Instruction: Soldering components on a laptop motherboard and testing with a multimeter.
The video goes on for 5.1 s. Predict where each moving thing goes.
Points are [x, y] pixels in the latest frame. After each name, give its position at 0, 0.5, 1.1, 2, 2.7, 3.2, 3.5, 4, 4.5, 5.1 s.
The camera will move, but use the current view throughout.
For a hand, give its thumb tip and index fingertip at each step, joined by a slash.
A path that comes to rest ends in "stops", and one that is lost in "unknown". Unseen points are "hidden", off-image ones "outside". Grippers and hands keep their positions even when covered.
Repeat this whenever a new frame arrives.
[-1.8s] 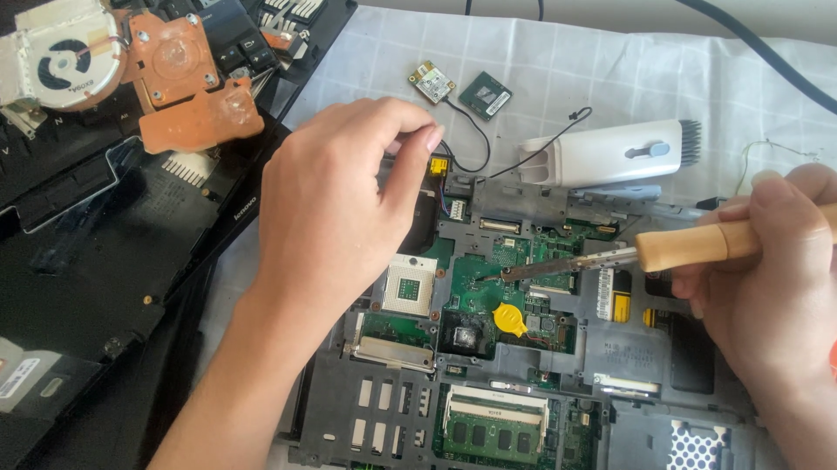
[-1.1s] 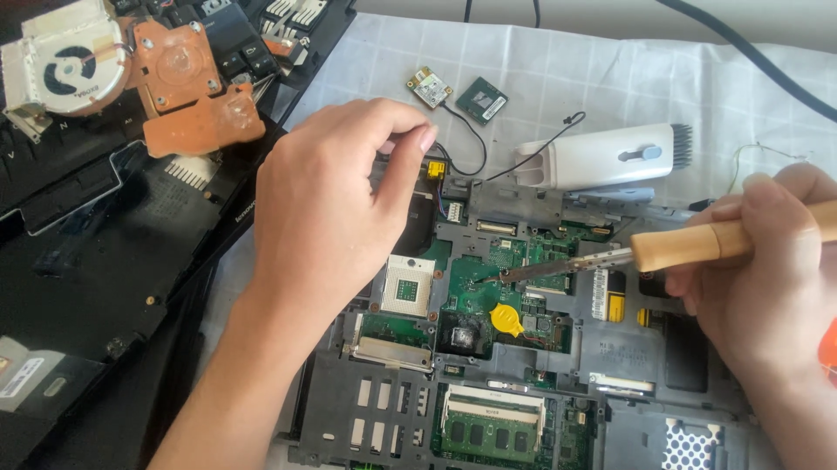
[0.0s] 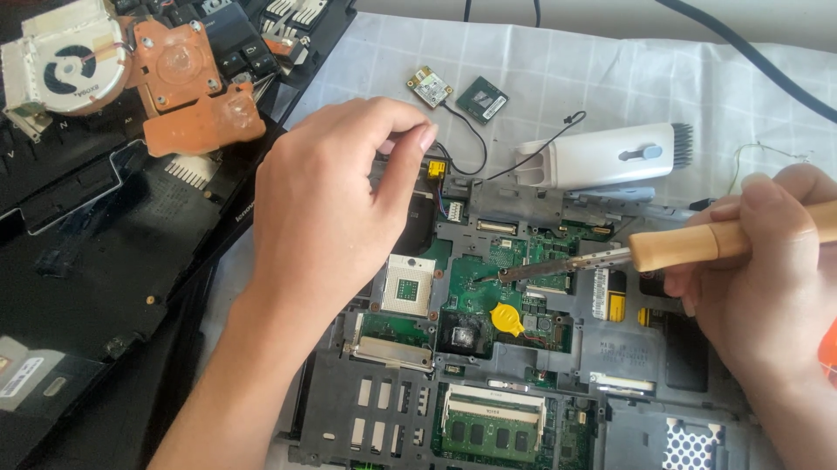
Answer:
wooden-handled soldering iron: [674, 248] [677, 267] [677, 277] [679, 287] [675, 330] [684, 269] [678, 262] [677, 255] [672, 243] [673, 242]
right hand: [751, 190]/[743, 220] [766, 214]/[744, 253] [778, 233]/[747, 269] [781, 254]/[734, 280] [806, 333]/[702, 332] [761, 216]/[754, 260] [758, 205]/[751, 249] [765, 199]/[746, 240] [750, 182]/[731, 233] [748, 185]/[739, 233]

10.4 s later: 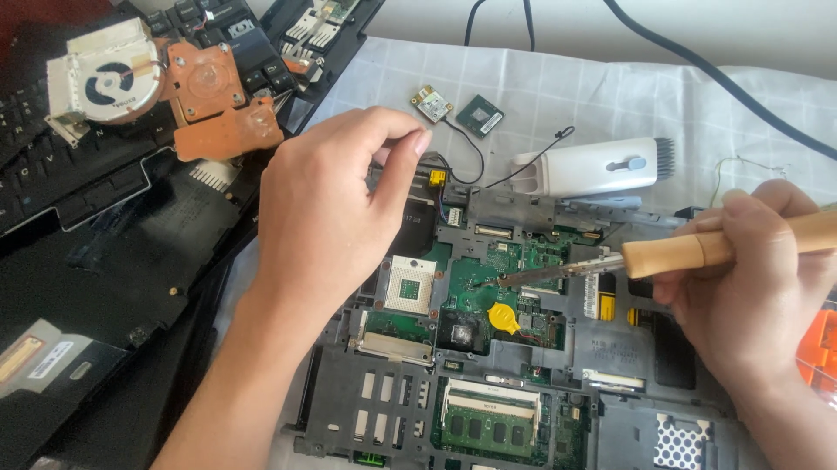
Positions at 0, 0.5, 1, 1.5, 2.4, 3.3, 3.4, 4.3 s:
right hand: [727, 204]/[745, 253] [722, 205]/[734, 251] [718, 201]/[721, 253] [723, 204]/[729, 254] [723, 203]/[727, 254] [726, 202]/[726, 253] [727, 200]/[728, 251] [732, 197]/[736, 248]

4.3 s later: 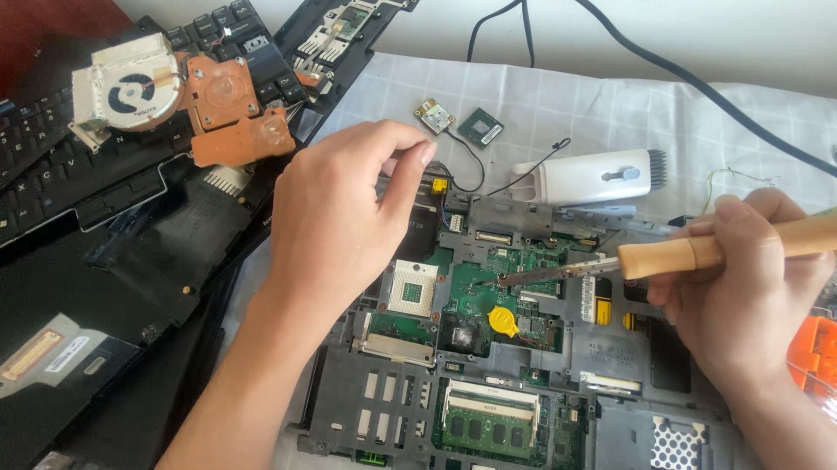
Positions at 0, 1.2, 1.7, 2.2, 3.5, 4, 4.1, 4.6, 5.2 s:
wooden-handled soldering iron: [658, 257] [654, 251] [644, 243] [647, 245] stops
right hand: [720, 209]/[724, 257] [720, 204]/[713, 240] [705, 191]/[709, 236] [709, 197]/[705, 234] [703, 202]/[707, 244] stops

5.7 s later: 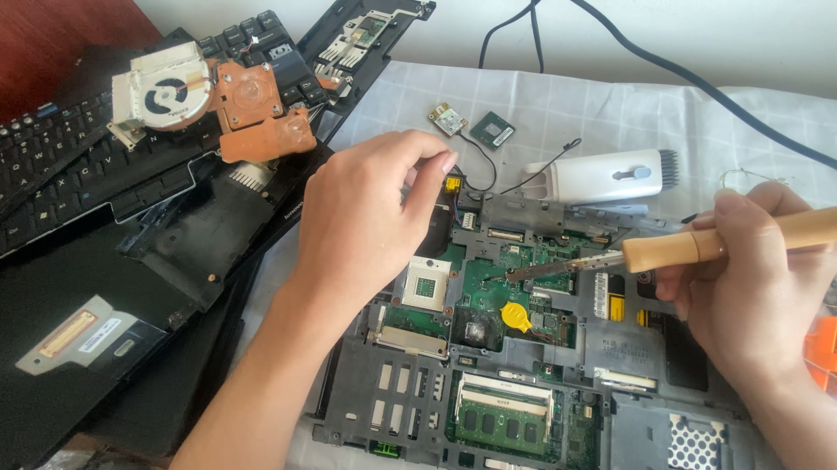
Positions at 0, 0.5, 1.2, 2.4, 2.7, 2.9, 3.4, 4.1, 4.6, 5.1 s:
wooden-handled soldering iron: [660, 251] [664, 263] [666, 279] [667, 274] [666, 273] [682, 267] [666, 274] [713, 227] [671, 248] [638, 248]
left hand: [445, 159]/[443, 170] [443, 158]/[442, 167] [441, 157]/[440, 164] [441, 155]/[440, 164] [441, 155]/[440, 164] [441, 155]/[439, 164] [445, 155]/[443, 165] outside [834, 350]/[832, 358] outside
right hand: [722, 205]/[727, 245] [726, 217]/[740, 266] [745, 239]/[745, 298] [741, 225]/[753, 269] [741, 226]/[753, 267] [757, 224]/[755, 257] [733, 223]/[751, 276] [677, 196]/[689, 242] [700, 194]/[689, 239] [672, 192]/[666, 236]

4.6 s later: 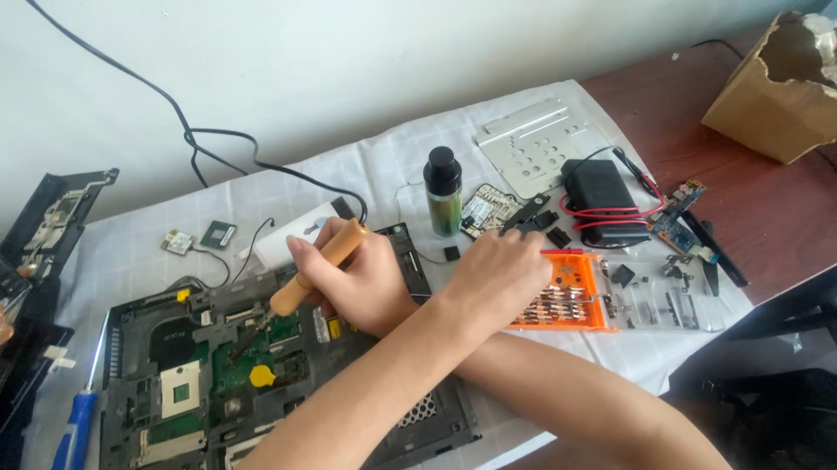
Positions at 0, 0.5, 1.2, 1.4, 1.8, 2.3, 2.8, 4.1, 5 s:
wooden-handled soldering iron: [301, 286] [300, 291] [332, 283] [332, 285] [329, 283] [328, 285] [323, 288] [326, 290] [331, 293]
small metallic solder piece: hidden hidden [151, 359] [164, 360] [198, 375] [205, 370] [205, 370] [187, 377] [182, 371]
left hand: [519, 276]/[521, 282] [533, 272]/[530, 267] [152, 372]/[155, 357] [159, 373]/[171, 352] [200, 389]/[199, 380] [206, 386]/[198, 380] [207, 384]/[193, 384] [190, 390]/[177, 387] [184, 378]/[185, 369]
right hand: [292, 243]/[320, 270] [296, 243]/[316, 272] [338, 233]/[360, 265] [337, 230]/[357, 265] [335, 227]/[360, 262] [335, 229]/[361, 266] [329, 232]/[355, 269] [333, 235]/[361, 272] [337, 238]/[360, 275]

